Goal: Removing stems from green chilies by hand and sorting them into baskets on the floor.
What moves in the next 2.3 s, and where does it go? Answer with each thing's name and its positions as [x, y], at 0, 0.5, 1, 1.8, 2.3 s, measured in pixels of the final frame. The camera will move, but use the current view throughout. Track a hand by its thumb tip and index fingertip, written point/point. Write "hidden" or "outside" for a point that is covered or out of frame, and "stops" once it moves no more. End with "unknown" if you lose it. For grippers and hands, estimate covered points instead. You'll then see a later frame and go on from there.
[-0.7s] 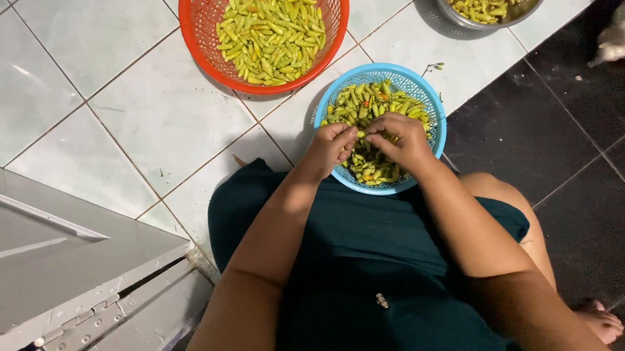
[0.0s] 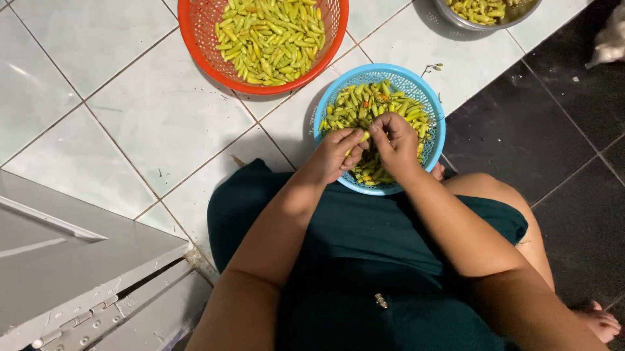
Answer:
green chili: hidden hidden [385, 113] [364, 132] [352, 132]
left hand: [360, 132]/[368, 144] [349, 127]/[364, 133] [349, 128]/[361, 132] [361, 130]/[368, 140] [349, 127]/[362, 133]
right hand: [374, 125]/[375, 131] [387, 125]/[398, 123] [386, 120]/[388, 113] [369, 124]/[379, 126] [375, 123]/[378, 108]

